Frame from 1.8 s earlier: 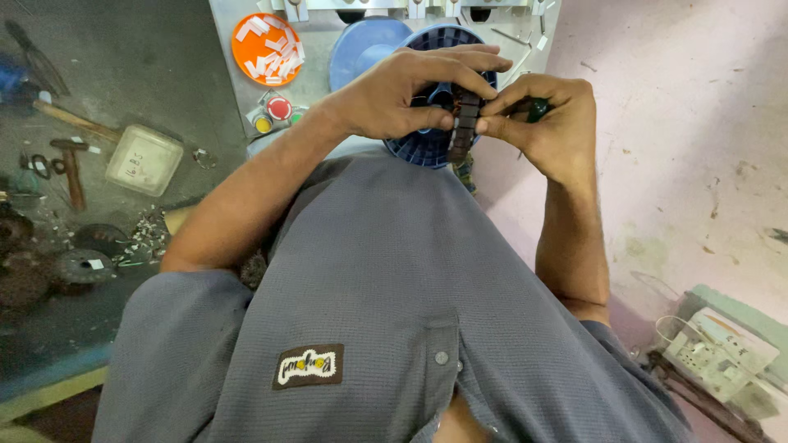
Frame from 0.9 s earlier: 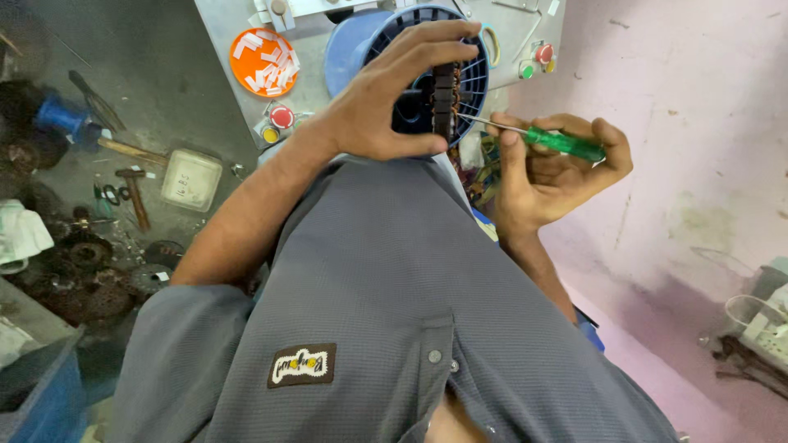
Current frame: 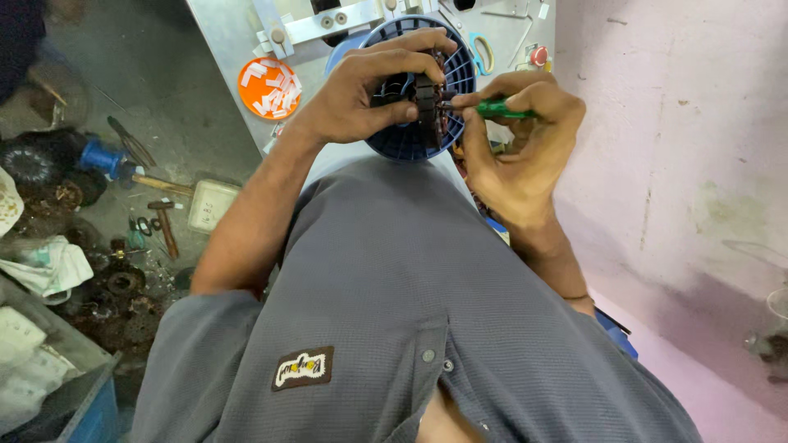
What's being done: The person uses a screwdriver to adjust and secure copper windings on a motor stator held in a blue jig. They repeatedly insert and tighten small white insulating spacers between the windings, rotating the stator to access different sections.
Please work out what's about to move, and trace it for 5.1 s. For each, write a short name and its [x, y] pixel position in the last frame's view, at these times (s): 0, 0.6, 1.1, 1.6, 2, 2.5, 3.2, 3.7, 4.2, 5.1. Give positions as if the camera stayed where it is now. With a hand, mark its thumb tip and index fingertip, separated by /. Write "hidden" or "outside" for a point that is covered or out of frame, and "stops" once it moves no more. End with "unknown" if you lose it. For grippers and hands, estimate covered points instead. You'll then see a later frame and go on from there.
black stator with copper windings: [428, 102] [433, 105] [435, 104] [439, 98] [433, 110] [433, 110] [433, 110] [433, 110] [433, 110] [427, 123]
green-handled screwdriver: [489, 110] [505, 105] [520, 88] [499, 120] [597, 117] [586, 115] [481, 176] [478, 178] [483, 171] [492, 171]
small white insulating spacer: hidden hidden hidden hidden hidden hidden [427, 166] [428, 163] [432, 152] [448, 132]
left hand: [421, 121]/[435, 82] [420, 113]/[444, 75] [424, 115]/[444, 82] [427, 106]/[444, 66] [283, 84]/[276, 73] unknown
right hand: [471, 117]/[517, 110] [478, 109]/[531, 83] [489, 93]/[552, 75] [480, 112]/[520, 111] [570, 108]/[650, 96] [550, 102]/[583, 76] [433, 178]/[435, 161] [439, 159]/[443, 154] [445, 150]/[447, 140] [454, 136]/[463, 128]

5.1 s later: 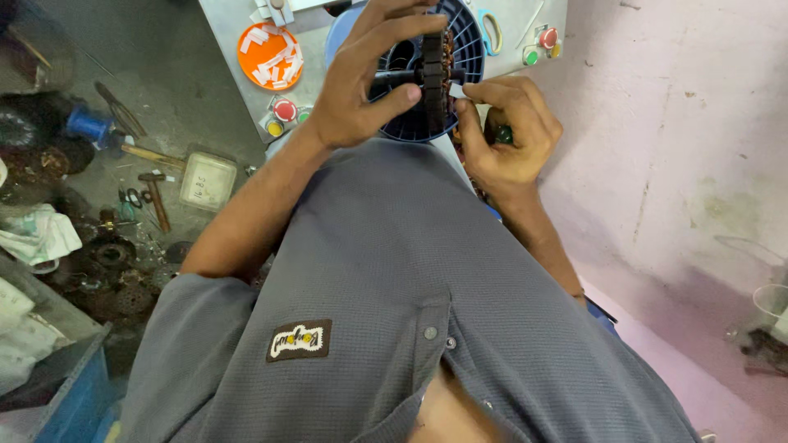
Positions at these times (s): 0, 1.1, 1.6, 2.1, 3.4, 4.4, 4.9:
black stator with copper windings: [436, 76] [438, 81] [441, 82] [454, 81] [402, 85] [327, 113] [327, 113]
blue plastic spool jig: [415, 64] [415, 64] [415, 64] [394, 74] [443, 41] [336, 85] [336, 85]
green-handled screwdriver: [500, 133] [501, 101] [515, 68] [518, 81] outside outside outside
left hand: [423, 96]/[436, 27] [425, 87]/[444, 56] [421, 103]/[445, 51] [431, 126]/[450, 42] [504, 67]/outside outside outside
right hand: [462, 96]/[473, 86] [455, 90]/[458, 83] [454, 92]/[465, 79] [480, 80]/[495, 39] outside outside outside

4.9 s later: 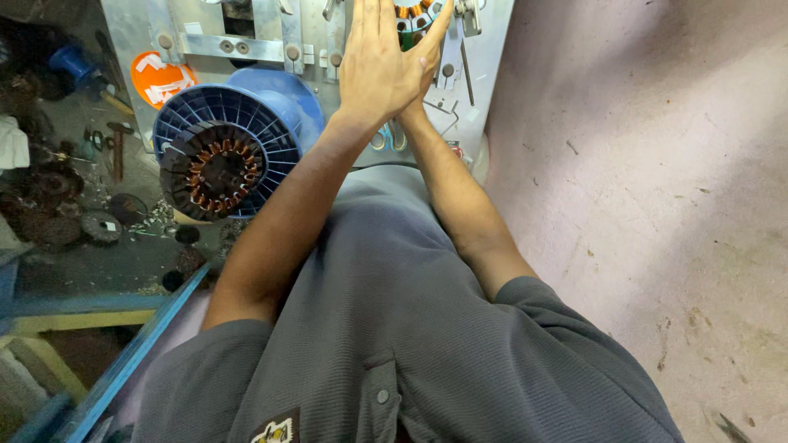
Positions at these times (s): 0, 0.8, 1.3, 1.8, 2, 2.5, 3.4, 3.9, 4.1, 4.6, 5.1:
black stator with copper windings: [212, 170] [212, 170] [278, 164] [345, 173] [357, 181] [363, 180] [358, 188] [350, 154] stops
blue plastic spool jig: [234, 141] [234, 141] [282, 149] [303, 181] stops
green-handled screwdriver: [408, 42] [444, 63] [465, 131] [392, 259] [394, 283] [380, 262] [360, 282] outside outside [379, 289] [373, 281]
left hand: [422, 42]/outside [418, 154]/[406, 66] [238, 189]/[245, 109] [286, 208]/[328, 168] [312, 222]/[340, 189] [323, 226]/[339, 199] [308, 241]/[339, 181] [298, 369]/[296, 358] [279, 368]/[275, 374] [192, 83]/[181, 67] [226, 85]/[210, 79]
right hand: [374, 27]/outside [417, 53]/[451, 9] [456, 131]/[504, 110] [370, 235]/[441, 268] [376, 255]/[438, 302] [365, 244]/[393, 279] [354, 255]/[365, 283] [271, 415]/outside outside [367, 254]/[337, 251] [359, 247]/[330, 247]

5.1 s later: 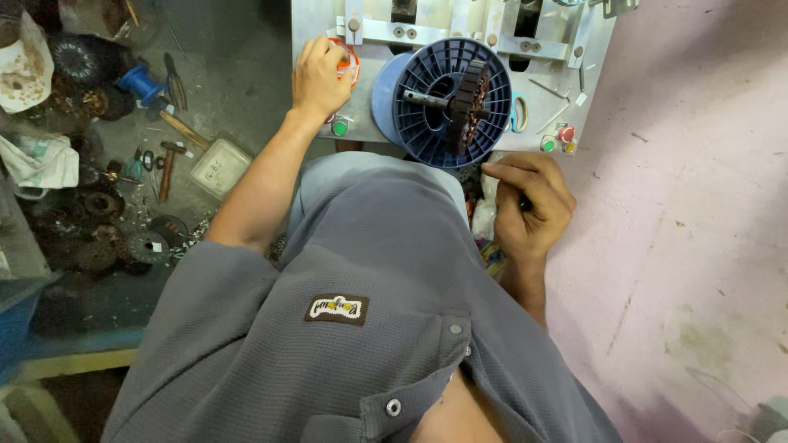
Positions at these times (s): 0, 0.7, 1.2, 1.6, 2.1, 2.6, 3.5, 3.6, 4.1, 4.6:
black stator with copper windings: [467, 107] [467, 107] [467, 107] [467, 107] [467, 107] [467, 107] [487, 143] [488, 143] [488, 142] [492, 147]
green-handled screwdriver: [524, 203] [534, 200] [521, 195] [512, 192] [529, 189] [534, 186] [517, 188] [514, 187] [548, 158] [552, 148]
small white insulating spacer: hidden [404, 79] [487, 163] [490, 162] [494, 160] [506, 146] [500, 148] [500, 147] [499, 149] hidden
left hand: [356, 68]/[345, 61] [398, 83]/[392, 77] [476, 167]/[480, 150] [478, 165]/[482, 157] [485, 161]/[487, 146] [491, 151]/[499, 118] [476, 150]/[506, 124] [480, 146]/[506, 123] [479, 143]/[508, 118] [473, 155]/[508, 120]
right hand: [507, 177]/[492, 166] [499, 169]/[508, 156] [489, 167]/[501, 158] [489, 164]/[501, 159] [490, 167]/[506, 155] [507, 156]/[522, 150] [501, 153]/[510, 151] [501, 153]/[508, 148] [499, 155]/[508, 144] [498, 153]/[515, 146]

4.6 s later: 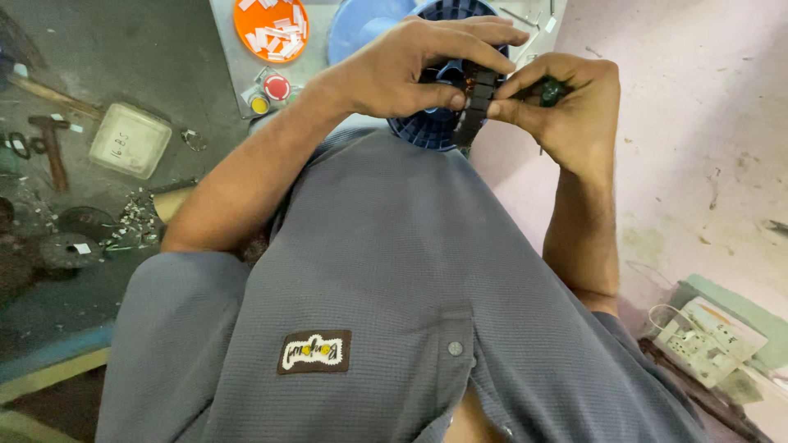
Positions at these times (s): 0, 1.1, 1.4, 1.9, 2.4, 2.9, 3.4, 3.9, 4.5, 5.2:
black stator with copper windings: [477, 95] [476, 96] [471, 82] [473, 83] [474, 89] [475, 90] [482, 77] stops
green-handled screwdriver: [548, 94] [567, 98] [568, 129] [528, 161] [566, 113] [579, 100] [560, 140] [584, 120] [574, 119] [544, 161]
left hand: [460, 112]/[502, 66] [462, 157]/[519, 48] [472, 134]/[509, 63] [466, 93]/[501, 45] [466, 104]/[502, 66] [476, 99]/[500, 68] [443, 74]/[448, 15] [274, 10]/outside [268, 30]/[264, 23] [266, 13]/outside
right hand: [486, 103]/[505, 93] [593, 91]/[610, 71] [535, 120]/[631, 121] [501, 142]/[564, 180] [538, 113]/[609, 118] [547, 92]/[623, 87] [545, 125]/[612, 152] [558, 110]/[628, 107] [552, 109]/[617, 104] [580, 126]/[560, 104]

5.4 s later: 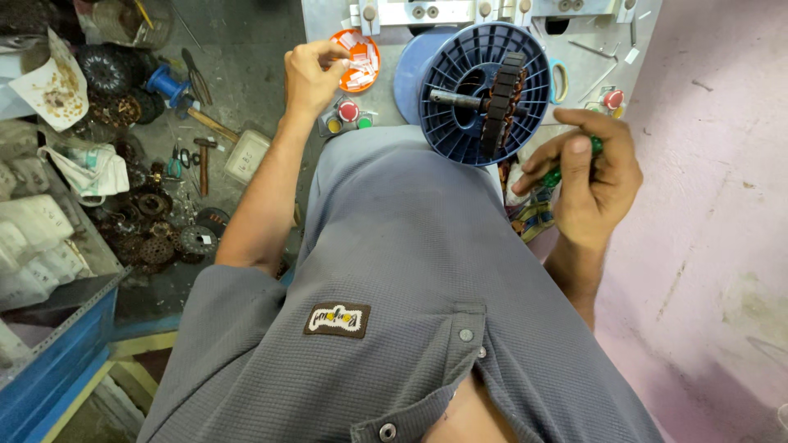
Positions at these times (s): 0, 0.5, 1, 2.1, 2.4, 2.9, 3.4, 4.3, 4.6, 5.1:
black stator with copper windings: [502, 105] [502, 105] [502, 105] [502, 105] [518, 102] [511, 113] [509, 113] [498, 116] [512, 111] [509, 110]
green-handled screwdriver: [557, 175] [551, 161] [560, 160] [559, 177] [569, 173] [548, 174] [549, 159] [568, 115] [603, 122] [610, 162]
small white insulating spacer: [348, 62] [510, 129] [522, 127] [530, 131] [538, 123] [527, 125] [523, 119] hidden hidden hidden
left hand: [346, 57]/[346, 49] [495, 126]/[495, 110] [510, 131]/[510, 119] [525, 126]/[523, 117] [508, 111]/[527, 76] [498, 126]/[532, 99] [504, 116]/[524, 101] [486, 120]/[527, 82] [494, 138]/[539, 64] [500, 150]/[533, 72]
right hand: [579, 141]/[562, 125] [505, 134]/[521, 112] [527, 130]/[537, 124] [528, 129]/[543, 125] [536, 131]/[553, 127] [527, 133]/[541, 131] [526, 129]/[530, 123] [512, 119]/[527, 110] [576, 116]/[619, 77] [577, 146]/[678, 155]

